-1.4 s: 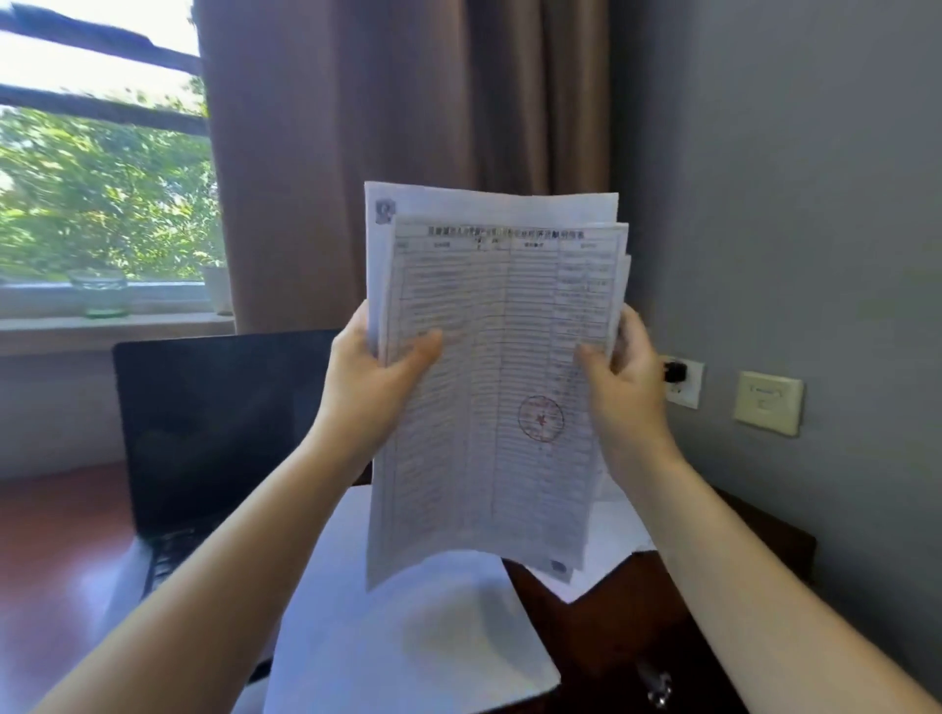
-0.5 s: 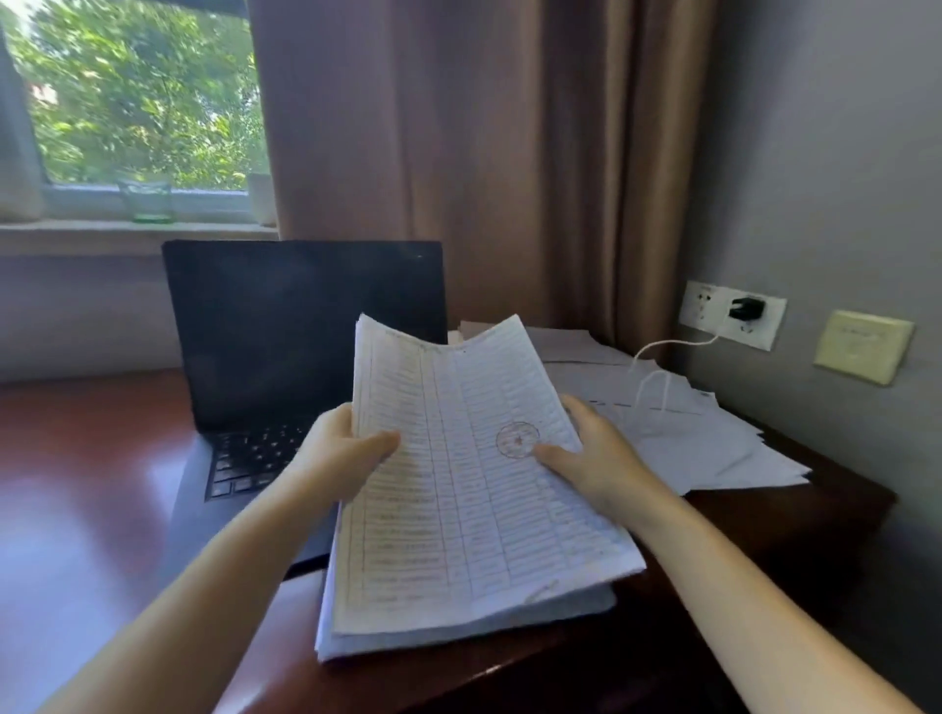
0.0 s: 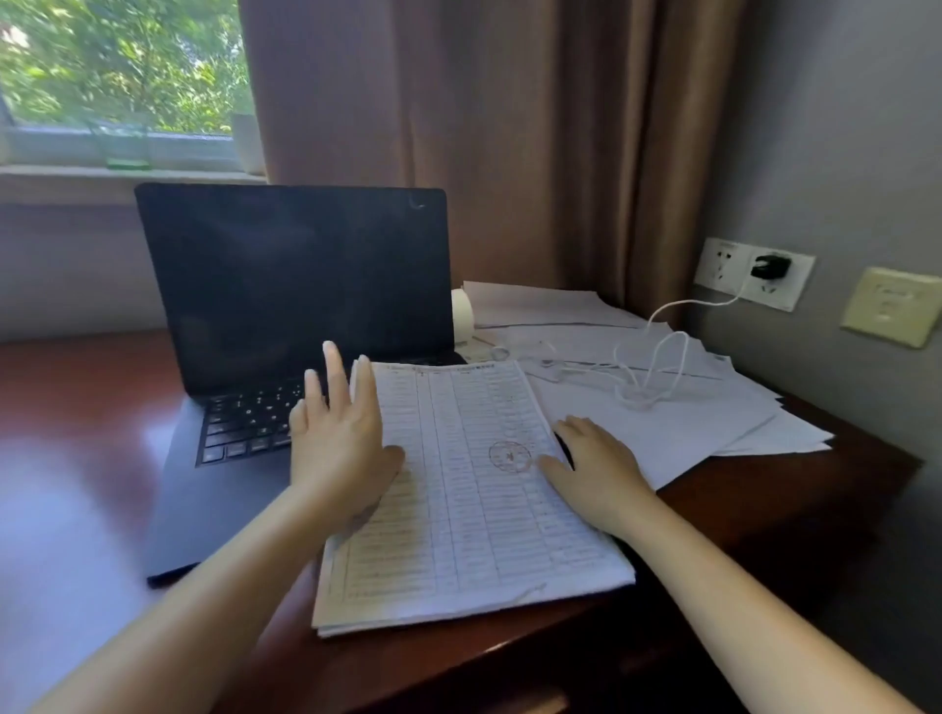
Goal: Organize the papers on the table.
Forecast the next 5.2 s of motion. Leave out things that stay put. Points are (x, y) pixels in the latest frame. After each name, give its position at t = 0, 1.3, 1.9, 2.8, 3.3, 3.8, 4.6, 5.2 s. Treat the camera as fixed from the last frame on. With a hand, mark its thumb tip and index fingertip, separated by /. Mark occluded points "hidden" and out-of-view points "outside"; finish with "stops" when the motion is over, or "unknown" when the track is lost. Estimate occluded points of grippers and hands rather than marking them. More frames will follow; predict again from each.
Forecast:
printed table sheets with red stamp: (459, 486) (498, 480) stops
sheets with flag drawing: (655, 412) (666, 406) (685, 399) (702, 350) (782, 285) (650, 242) (584, 317) (560, 272)
left hand: (396, 441)/(359, 359) (486, 435)/(462, 403) (486, 431)/(463, 399) (515, 423)/(482, 347) (630, 265)/(630, 291) (525, 189)/(514, 226) (477, 221)/(474, 233) (430, 123)/(431, 137)
right hand: (536, 448)/(541, 418) (608, 452)/(633, 431) (614, 429)/(602, 415) (723, 332)/(711, 347) (766, 189)/(761, 205) (714, 206)/(884, 26) (669, 240)/(676, 210) (614, 262)/(610, 249)

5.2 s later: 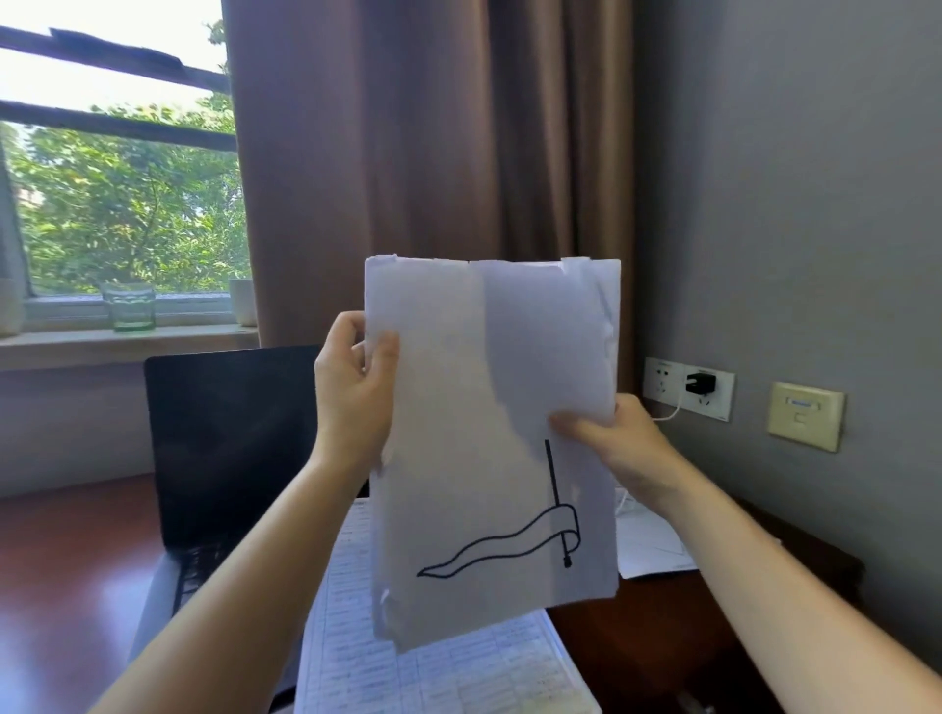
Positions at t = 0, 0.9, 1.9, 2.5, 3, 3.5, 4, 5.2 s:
sheets with flag drawing: (493, 442) (447, 555) (438, 636) stops
left hand: (392, 326)/(393, 337) (368, 523)/(374, 538) (462, 548)/(447, 527) (456, 551)/(443, 518) (456, 550)/(441, 519) (454, 551)/(441, 516) (453, 550)/(441, 518) (453, 548)/(442, 527)
right hand: (545, 414)/(542, 403) (503, 509)/(504, 473) (493, 504)/(511, 497) (531, 484)/(524, 478) (563, 545)/(567, 544) (578, 563)/(571, 530) (602, 540)/(614, 545) (623, 520)/(618, 531)

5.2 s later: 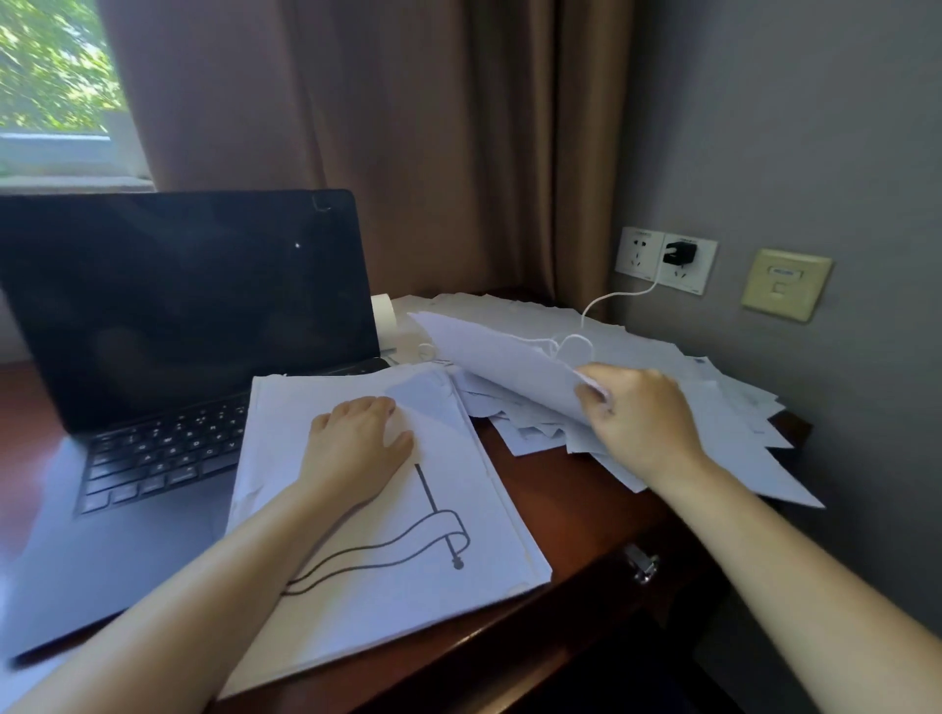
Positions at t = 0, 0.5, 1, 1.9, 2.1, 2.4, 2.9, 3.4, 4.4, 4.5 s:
thick stack of white papers: hidden hidden hidden hidden hidden hidden hidden (365, 662) (429, 542) (445, 514)
loose bunch of sheets with blank top page: (589, 397) (552, 488) (487, 513) (402, 520) (386, 549) (402, 581) (436, 523) (374, 498) (419, 519) (437, 489)
left hand: (404, 423)/(394, 403) (416, 428)/(384, 432) (323, 458)/(324, 431) (246, 367)/(253, 392) (272, 421)/(287, 408) (291, 446)/(269, 389) (252, 405)/(265, 404) (284, 419)/(235, 428) (369, 472)/(323, 433) (392, 437)/(358, 412)
right hand: (588, 390)/(582, 401) (386, 518)/(368, 498) (531, 448)/(552, 408) (468, 394)/(465, 409) (492, 414)/(499, 427) (512, 447)/(514, 463) (518, 401)/(512, 397) (444, 393)/(443, 398) (515, 398)/(504, 393) (535, 376)/(534, 361)

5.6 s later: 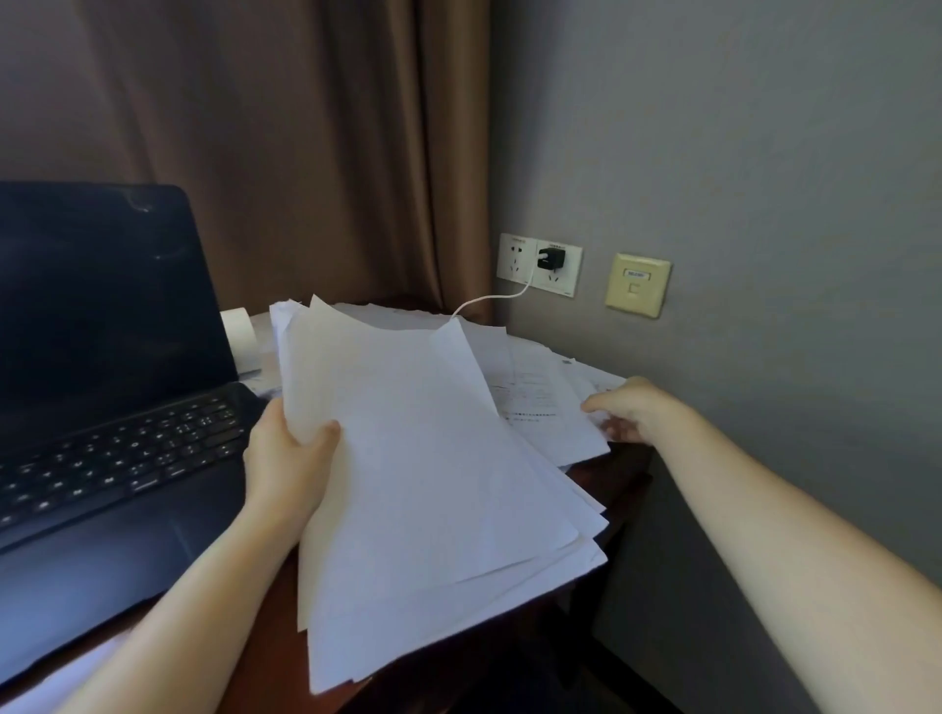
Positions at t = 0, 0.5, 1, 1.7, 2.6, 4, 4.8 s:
thick stack of white papers: (427, 508) (427, 510) (414, 492) (375, 485) (383, 486) (404, 548) (396, 520)
loose bunch of sheets with blank top page: (419, 464) (421, 465) (403, 459) (368, 453) (375, 442) (397, 523) hidden
printed text sheets with QR code: (545, 405) (527, 379) (619, 364) (548, 398) (506, 355) (492, 358) (391, 497)
left hand: (325, 420)/(313, 394) (324, 423)/(314, 403) (324, 425)/(305, 406) (275, 421)/(262, 408) (284, 417)/(280, 407) (301, 440)/(296, 435) (318, 420)/(318, 423)
right hand: (581, 414)/(593, 402) (568, 420)/(556, 407) (716, 429)/(696, 415) (594, 425)/(624, 384) (552, 346)/(556, 367) (620, 315)/(610, 317) (343, 326)/(337, 333)

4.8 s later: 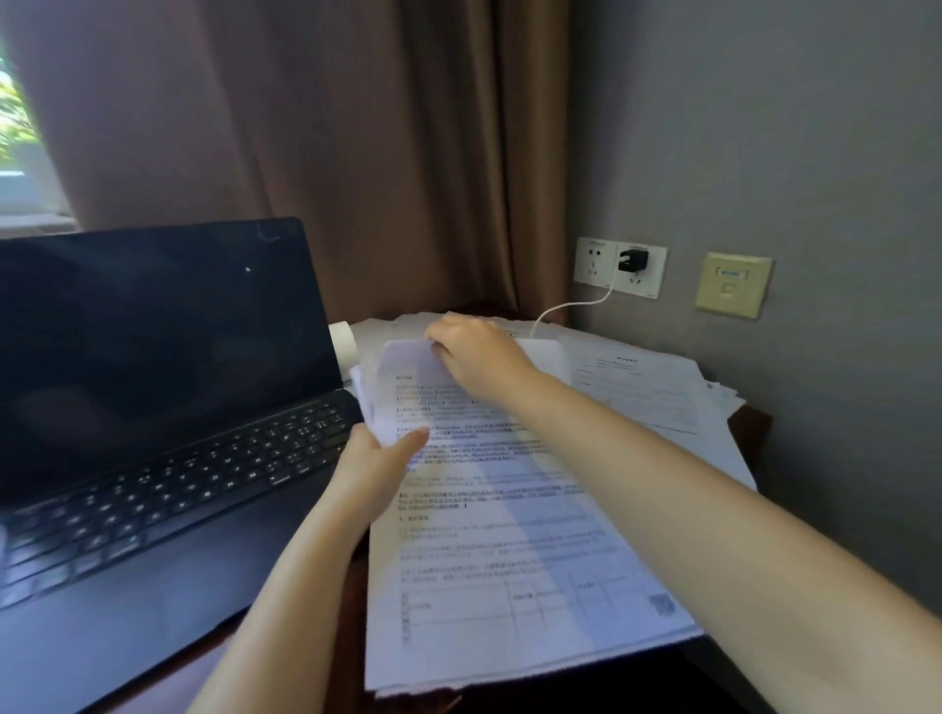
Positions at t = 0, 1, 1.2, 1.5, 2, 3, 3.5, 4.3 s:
thick stack of white papers: (493, 523) (458, 502) (454, 503) (452, 502) (484, 508) stops
printed text sheets with QR code: (493, 501) (453, 478) (450, 481) (448, 481) (480, 489) hidden hidden hidden
printed form sheets: (648, 405) (639, 400) (638, 398) (649, 395) (645, 397) (487, 484) (479, 467) (484, 474)
blank white sheets: hidden hidden hidden hidden hidden (591, 368) (576, 364) (668, 346)
left hand: (421, 426)/(420, 428) (372, 441)/(366, 419) (370, 437)/(365, 418) (371, 439)/(367, 420) (396, 448)/(389, 430) (395, 441)/(376, 415) (385, 442)/(372, 412) (389, 446)/(387, 425)
right hand: (440, 338)/(433, 345) (634, 473)/(635, 452) (611, 460)/(621, 425) (653, 428)/(649, 438) (637, 405)/(627, 414) (566, 416)/(564, 394) (594, 372)/(604, 378) (729, 425)/(714, 408)

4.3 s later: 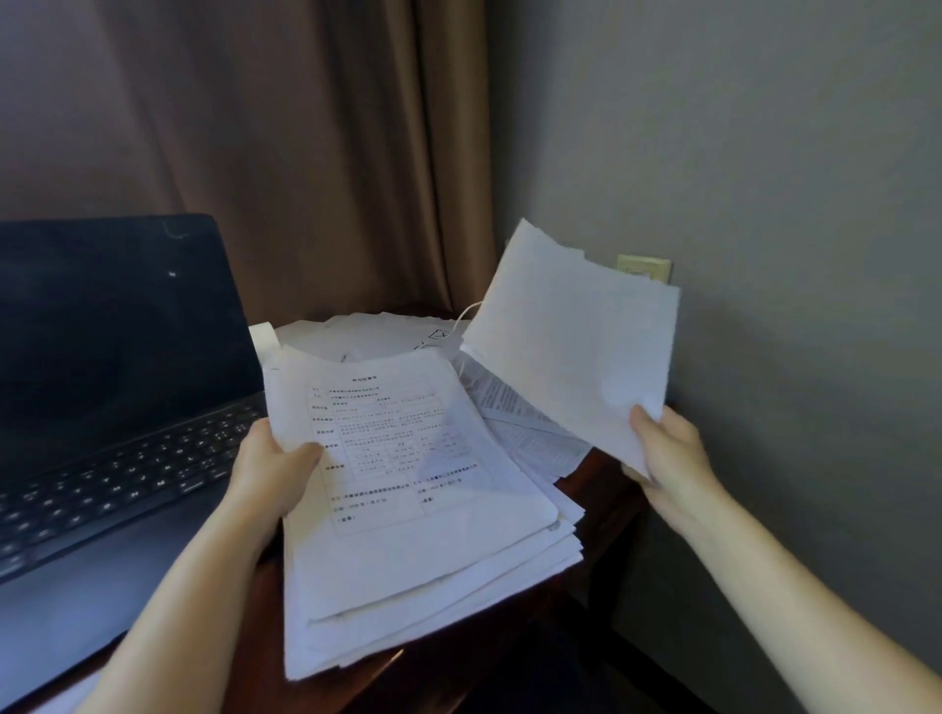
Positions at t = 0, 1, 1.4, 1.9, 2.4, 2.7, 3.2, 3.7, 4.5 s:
thick stack of white papers: (412, 501) (409, 506) (410, 497) (393, 486) (389, 562) (388, 565) (372, 573) (414, 513) (367, 509)
blank white sheets: (574, 339) (402, 484) (404, 475) (396, 465) (375, 563) (373, 567) (357, 574) hidden hidden
printed text sheet with QR code: (500, 397) (556, 392) (552, 386) (642, 352) (412, 452) (418, 458) (425, 473) (410, 507) (363, 502)
printed table sheets with red stamp: hidden (574, 404) (574, 404) (574, 404) (574, 404) (574, 404) (574, 404) (574, 404) (541, 402)
left hand: (311, 446)/(311, 425) (313, 443)/(307, 428) (309, 439)/(315, 419) (299, 438)/(289, 427) (314, 413)/(293, 422) (306, 447)/(295, 423) (308, 420)/(293, 427) (312, 439)/(297, 434) (266, 431)/(245, 407)
right hand: (629, 408)/(616, 394) (633, 421)/(644, 417) (632, 415)/(618, 408) (705, 444)/(692, 416) (477, 537)/(469, 486) (540, 436)/(528, 422) (572, 454)/(558, 458) (548, 509)/(523, 505) (517, 455)/(535, 427)

